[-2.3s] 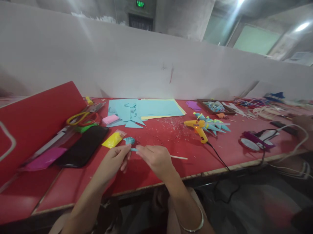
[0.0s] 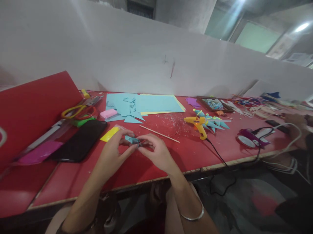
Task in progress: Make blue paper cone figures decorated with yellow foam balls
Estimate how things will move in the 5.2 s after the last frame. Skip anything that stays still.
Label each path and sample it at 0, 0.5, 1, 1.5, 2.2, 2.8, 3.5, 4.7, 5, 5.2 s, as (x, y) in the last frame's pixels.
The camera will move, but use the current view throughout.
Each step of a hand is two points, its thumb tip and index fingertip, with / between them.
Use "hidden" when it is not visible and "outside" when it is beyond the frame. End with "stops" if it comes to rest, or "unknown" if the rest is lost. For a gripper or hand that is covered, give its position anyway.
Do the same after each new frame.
bunch of curled blue paper triangles: (130, 139) (130, 139) (133, 138) (132, 136) (130, 136) (132, 134) stops
bunch of curled blue paper triangles: (137, 142) (136, 142) (142, 140) (142, 141) (140, 138) (138, 137) (138, 138) (142, 139) (147, 138) (153, 135)
left hand: (136, 143)/(133, 136) (131, 141)/(131, 135) (136, 146)/(133, 148) (138, 148)/(140, 146) (132, 146)/(134, 146) (133, 145)/(135, 145) (135, 147)/(137, 147) (138, 147)/(138, 149) (139, 144)/(139, 142) (132, 134)/(127, 137)
right hand: (139, 148)/(136, 139) (142, 147)/(137, 139) (148, 142)/(146, 146) (148, 142)/(145, 148) (148, 140)/(148, 149) (141, 145)/(141, 139) (144, 143)/(142, 137) (148, 141)/(147, 141) (153, 138)/(152, 140) (159, 135)/(157, 137)

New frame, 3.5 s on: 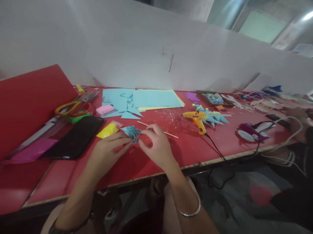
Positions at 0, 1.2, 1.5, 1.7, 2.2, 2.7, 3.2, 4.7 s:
bunch of curled blue paper triangles: (128, 131) (129, 129) (129, 129) (130, 129) (128, 128) (141, 129) (140, 134) (134, 151)
bunch of curled blue paper triangles: (134, 135) (139, 135) (144, 134) (151, 131) stops
left hand: (131, 143)/(133, 144) (134, 144)/(135, 146) (136, 141)/(136, 139) (128, 130)/(124, 134) (127, 129)/(123, 135) (137, 135)/(137, 139) (133, 144)/(135, 143) (127, 141)/(130, 134)
right hand: (141, 139)/(139, 134) (145, 138)/(144, 137) (150, 134)/(149, 136) (156, 131)/(155, 133) (157, 131)/(156, 132) (156, 129)/(154, 130) (150, 138)/(148, 132) (145, 139)/(137, 139)

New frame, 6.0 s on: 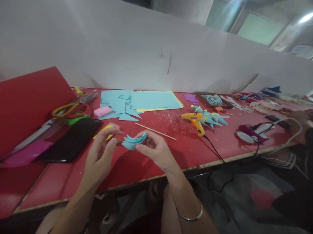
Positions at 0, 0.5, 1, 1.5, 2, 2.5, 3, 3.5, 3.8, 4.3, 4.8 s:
bunch of curled blue paper triangles: (134, 141) (136, 138) (137, 137) (135, 137) (130, 136) (128, 136) (128, 135) (134, 123) (137, 110) (143, 116) (145, 117)
yellow hot glue gun: (195, 121) (195, 121) (195, 121) (195, 121) (195, 121) (195, 121) (194, 120) (192, 115) (184, 95) (170, 111) (169, 111)
left hand: (115, 137)/(120, 133) (129, 147)/(127, 135) (130, 145)/(132, 143) (127, 144)/(130, 142) (122, 143)/(127, 143) (123, 145)/(126, 145) (126, 143)/(126, 144) (130, 130)/(130, 131) (132, 114)/(133, 115) (135, 118)/(139, 119) (138, 121)/(141, 123)
right hand: (135, 148)/(137, 140) (134, 145)/(135, 136) (135, 145)/(136, 136) (136, 145)/(135, 136) (140, 142)/(139, 133) (165, 135)/(163, 135) (198, 133)/(202, 128) (196, 119)/(194, 118) (184, 101)/(185, 99) (169, 119)/(173, 114) (170, 121)/(173, 117)

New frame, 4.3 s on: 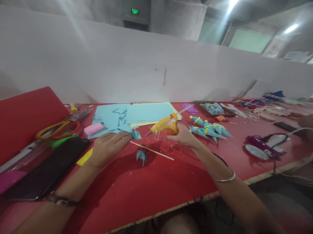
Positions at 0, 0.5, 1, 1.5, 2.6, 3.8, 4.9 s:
left hand: (126, 137)/(130, 138) (129, 141)/(134, 142) stops

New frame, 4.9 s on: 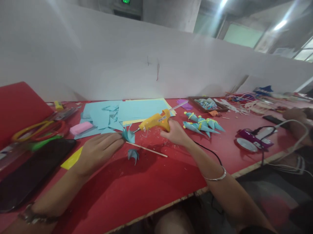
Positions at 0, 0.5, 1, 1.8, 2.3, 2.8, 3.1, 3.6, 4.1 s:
bunch of curled blue paper triangles: (129, 136) (128, 135) (126, 132) (121, 128) (122, 128) (132, 135) (133, 137) (134, 137) (137, 138)
bunch of curled blue paper triangles: (133, 155) (133, 155) (133, 155) (133, 155) (134, 157) (143, 136) stops
yellow hot glue gun: (157, 122) (159, 120) (172, 119) (174, 122) stops
left hand: (119, 142)/(124, 143) (117, 142)/(122, 143) (121, 139)/(120, 141) (119, 134)/(118, 135) (119, 135)/(119, 136) (127, 142)/(126, 141) (129, 144)/(128, 142) (129, 144)/(130, 143) (131, 140)/(131, 141)
right hand: (162, 131)/(163, 127) (163, 127)/(165, 124) (173, 126)/(173, 124) (145, 144)/(144, 145) (134, 151)/(133, 152) (150, 133)/(150, 137) (148, 134)/(149, 137) (147, 137)/(149, 139) (148, 140)/(149, 140)

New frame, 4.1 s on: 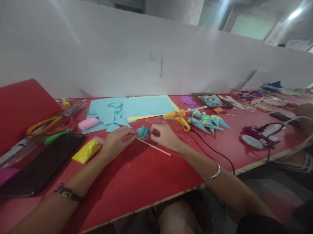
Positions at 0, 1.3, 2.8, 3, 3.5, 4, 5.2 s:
bunch of curled blue paper triangles: (141, 133) (144, 131) (146, 133) (145, 134) (145, 134) (144, 134) (145, 128)
bunch of curled blue paper triangles: (146, 133) (147, 130) (149, 132) (148, 133) (148, 133) (148, 133) (148, 125)
left hand: (136, 135)/(136, 136) (143, 132)/(143, 134) (144, 135)/(142, 137) (145, 134)/(142, 136) (144, 132)/(142, 136) (144, 132)/(141, 135) (143, 130)/(143, 131)
right hand: (152, 135)/(153, 136) (150, 130)/(149, 131) (152, 130)/(150, 131) (151, 130)/(150, 132) (152, 132)/(151, 134) (153, 132)/(152, 134) (151, 127)/(150, 130)

